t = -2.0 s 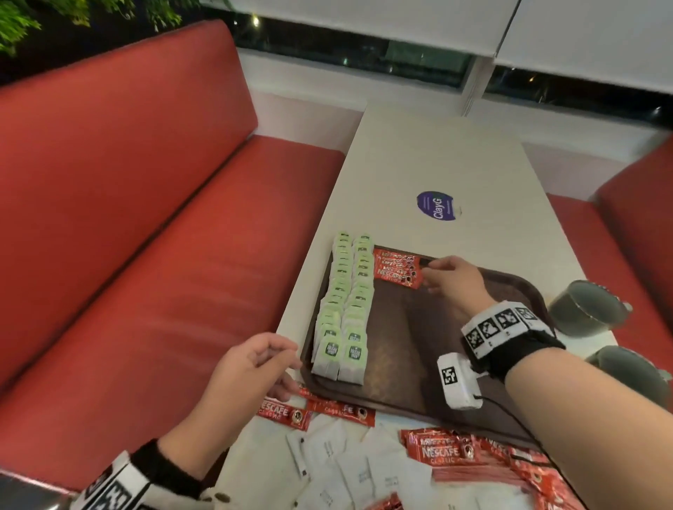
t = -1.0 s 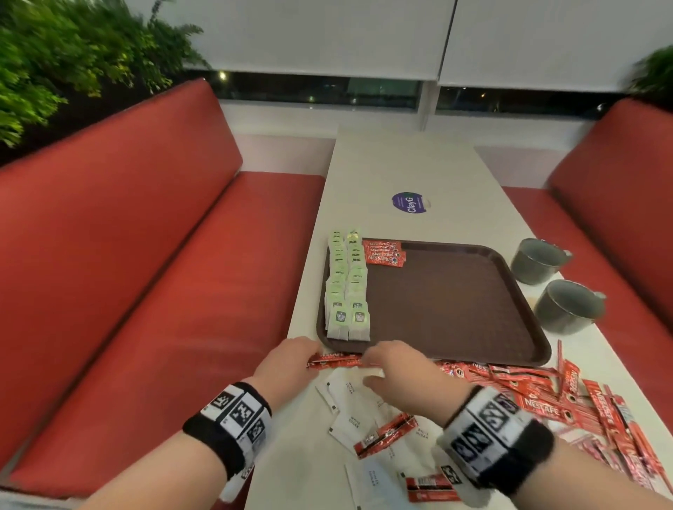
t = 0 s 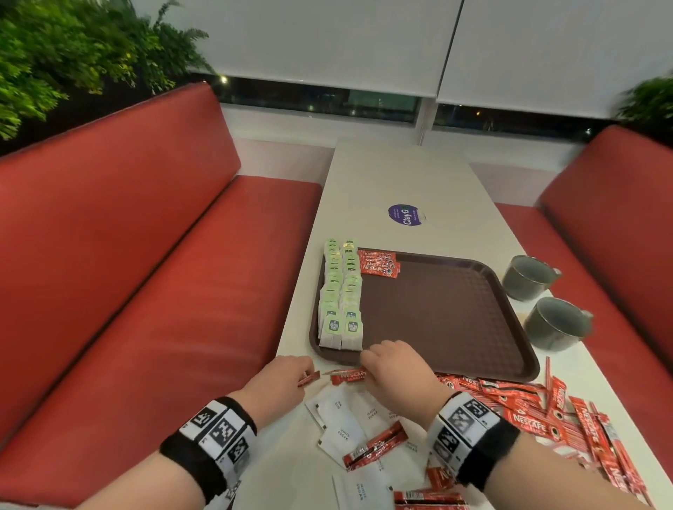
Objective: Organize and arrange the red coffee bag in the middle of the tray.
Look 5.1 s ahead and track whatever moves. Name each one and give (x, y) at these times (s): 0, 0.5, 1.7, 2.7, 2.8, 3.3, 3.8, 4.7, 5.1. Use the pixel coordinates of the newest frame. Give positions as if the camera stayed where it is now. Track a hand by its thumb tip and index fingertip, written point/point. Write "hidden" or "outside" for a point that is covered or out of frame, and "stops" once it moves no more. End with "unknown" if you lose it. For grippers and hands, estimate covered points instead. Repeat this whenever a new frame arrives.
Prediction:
red Nescafe coffee sachet: (348, 376) (402, 398) (384, 267) stops
red Nescafe coffee sachet: (308, 379) (356, 388) (318, 332) (345, 312) (352, 312) (383, 308) (384, 275) stops
left hand: (298, 378)/(312, 375) (399, 379)/(392, 395) (320, 329)/(335, 329) (344, 306)/(349, 299) (352, 307)/(356, 300) (362, 313)/(365, 305) (333, 326)/(336, 319) (323, 333)/(324, 326) (353, 368)/(356, 367)
right hand: (369, 390)/(374, 387) (437, 384)/(433, 387) (404, 277)/(405, 273) (392, 263)/(393, 272) (379, 275)/(380, 282) (403, 315)/(408, 313) (399, 282)/(404, 279) (393, 278)/(403, 271) (417, 308)/(420, 304)

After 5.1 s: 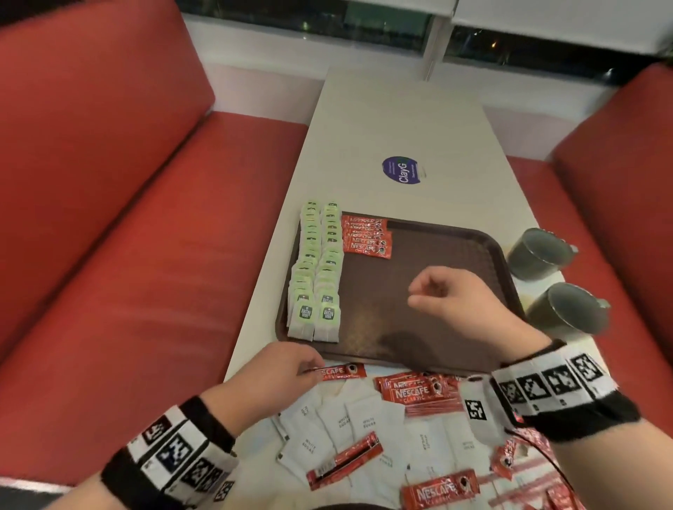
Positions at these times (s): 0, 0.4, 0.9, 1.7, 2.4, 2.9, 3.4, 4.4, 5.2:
red Nescafe coffee sachet: (336, 371) (343, 374) (341, 382) (385, 403) (430, 375) (322, 346) (277, 370) (265, 343) (253, 343)
red Nescafe coffee sachet: (408, 383) (405, 385) (400, 389) (436, 389) (436, 383) (326, 343) (283, 370) (270, 342) (258, 342)
red Nescafe coffee sachet: (415, 393) (415, 397) (413, 403) (491, 385) (520, 412) (383, 391) (373, 362) (370, 251) (368, 248)
left hand: (325, 368)/(330, 366) (323, 366)/(320, 381) (321, 377)/(328, 373) (387, 397)/(388, 396) (441, 359)/(451, 352) (352, 353)/(346, 356) (314, 347)/(311, 364) (272, 308)/(289, 323) (262, 308)/(280, 321)
right hand: (407, 301)/(411, 297) (430, 398)/(419, 384) (431, 403)/(411, 383) (452, 388)/(464, 391) (461, 388)/(456, 409) (393, 382)/(398, 387) (409, 364)/(407, 375) (387, 259)/(388, 257) (339, 243)/(329, 249)

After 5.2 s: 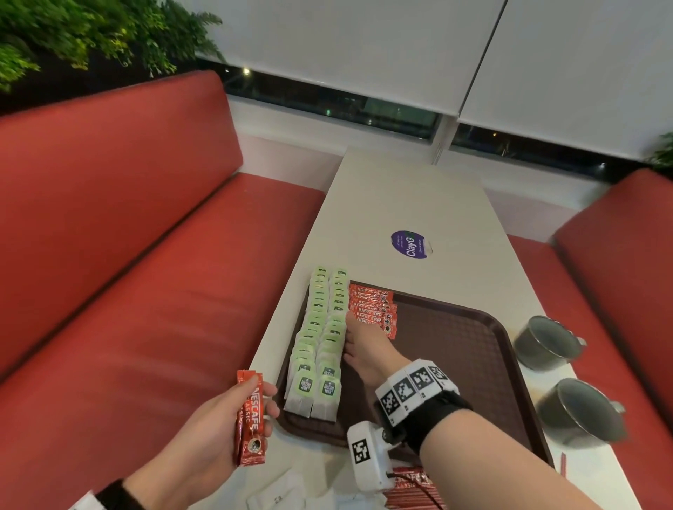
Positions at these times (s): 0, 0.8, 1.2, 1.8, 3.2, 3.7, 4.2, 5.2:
red Nescafe coffee sachet: (247, 417) (297, 357) (296, 354) (286, 346) (240, 382) (290, 365) (333, 358) (368, 328)
red Nescafe coffee sachet: (253, 417) (314, 363) (316, 367) (320, 351) (370, 324) stops
left hand: (262, 379)/(278, 394) (310, 332)/(327, 326) (316, 335)/(325, 329) (312, 331)/(314, 324) (257, 343)/(269, 359) (283, 321)/(322, 326) (309, 346)/(311, 343) (264, 374)/(268, 372)
right hand: (345, 315)/(334, 319) (312, 384)/(319, 383) (327, 386)/(332, 386) (330, 370)/(332, 373) (386, 325)/(390, 321) (303, 381)/(305, 394) (350, 379)/(349, 380) (385, 331)/(391, 329)

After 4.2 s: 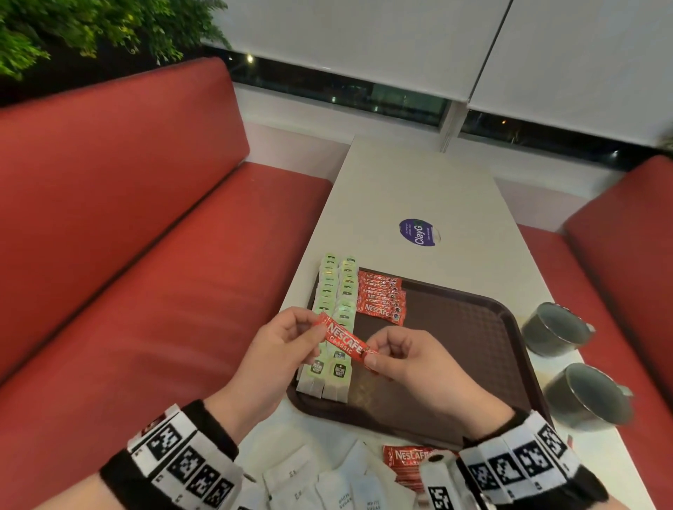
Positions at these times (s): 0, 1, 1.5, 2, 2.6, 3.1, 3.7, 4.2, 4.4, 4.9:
red Nescafe coffee sachet: (346, 340) (378, 314) stops
red Nescafe coffee sachet: hidden hidden hidden (534, 489) (521, 489) (511, 480) (526, 505) (538, 502) (576, 493) (591, 453)
red Nescafe coffee sachet: hidden hidden hidden outside (510, 500) (496, 507) outside outside (504, 503) (513, 449)
left hand: (322, 328)/(324, 325) (277, 355)/(282, 354) (256, 373)/(262, 373) (395, 474)/(401, 476) outside/(511, 492) (487, 503)/(502, 483) (487, 495)/(484, 493) (475, 509)/outside (510, 508)/outside (526, 486)/(494, 449)
right hand: (362, 360)/(362, 361) (394, 317)/(400, 314) (451, 341)/(452, 342) outside outside/(519, 468) (522, 504)/(504, 469) (525, 501)/(511, 478) (534, 491)/(513, 477) (540, 473)/(525, 467) (514, 423)/(503, 418)

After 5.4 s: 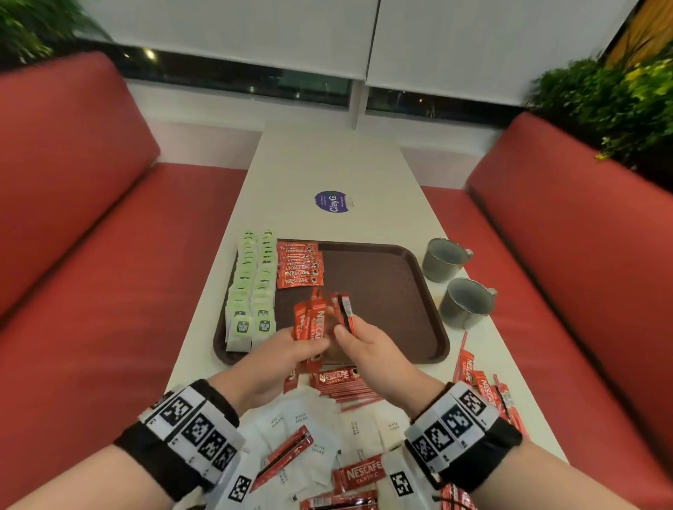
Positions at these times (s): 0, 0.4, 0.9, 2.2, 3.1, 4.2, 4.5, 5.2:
red Nescafe coffee sachet: (345, 314) (320, 342) (295, 317) (284, 265) stops
red Nescafe coffee sachet: (318, 328) (304, 331) (284, 317) (231, 309) (232, 298) (282, 268) (295, 271) (293, 282)
red Nescafe coffee sachet: (312, 326) (289, 317) (270, 317) (218, 313) (219, 303) (263, 284) (245, 288) (242, 297)
red Nescafe coffee sachet: (301, 326) (280, 325) (262, 322) (213, 318) (215, 307) (252, 294) (235, 302) (226, 310)
red Nescafe coffee sachet: (293, 370) (275, 339) (257, 327) (210, 325) (211, 314) (245, 304) (229, 327) (221, 335)
left hand: (332, 340)/(342, 341) (315, 347)/(304, 348) (289, 324)/(286, 335) (241, 315)/(239, 323) (250, 304)/(242, 318) (280, 302)/(283, 308) (258, 300)/(261, 295) (249, 310)/(251, 305)
right hand: (334, 324)/(320, 323) (354, 349)/(339, 337) (323, 329)/(315, 332) (317, 262)/(320, 262) (322, 243)/(319, 250) (281, 286)/(285, 288) (307, 277)/(306, 277) (305, 276)/(304, 277)

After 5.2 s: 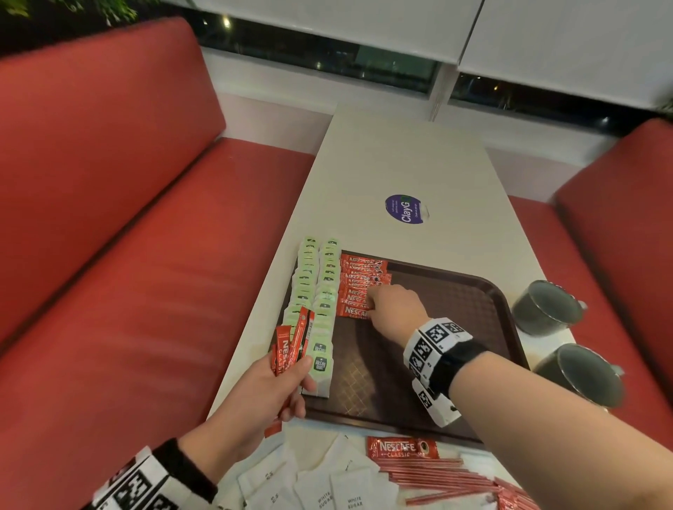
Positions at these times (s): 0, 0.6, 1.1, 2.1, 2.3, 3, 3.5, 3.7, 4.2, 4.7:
red Nescafe coffee sachet: (303, 335) (337, 363) (357, 367) (358, 321) (357, 317) (359, 328) hidden hidden hidden hidden
red Nescafe coffee sachet: (283, 349) (312, 364) (306, 346) (275, 337) (274, 337) (305, 355) (339, 358) (357, 340) (353, 330) (351, 322)
red Nescafe coffee sachet: (274, 382) (304, 376) (300, 360) (272, 365) (271, 366) (292, 385) (314, 390) (316, 396) (295, 391) (312, 379)
left hand: (310, 354)/(313, 346) (334, 371)/(327, 376) (333, 359)/(327, 366) (304, 351)/(301, 366) (303, 352)/(300, 369) (324, 361)/(334, 349) (352, 363)/(364, 351) (354, 365)/(363, 366) (309, 365)/(322, 348) (314, 372)/(329, 369)
right hand: (372, 305)/(370, 306) (349, 324)/(348, 339) (377, 368)/(375, 359) (377, 313)/(373, 319) (374, 312)/(371, 313) (364, 309)/(372, 309) (338, 357)/(345, 360) (355, 334)/(362, 339) (365, 319)/(358, 323) (363, 314)/(358, 313)

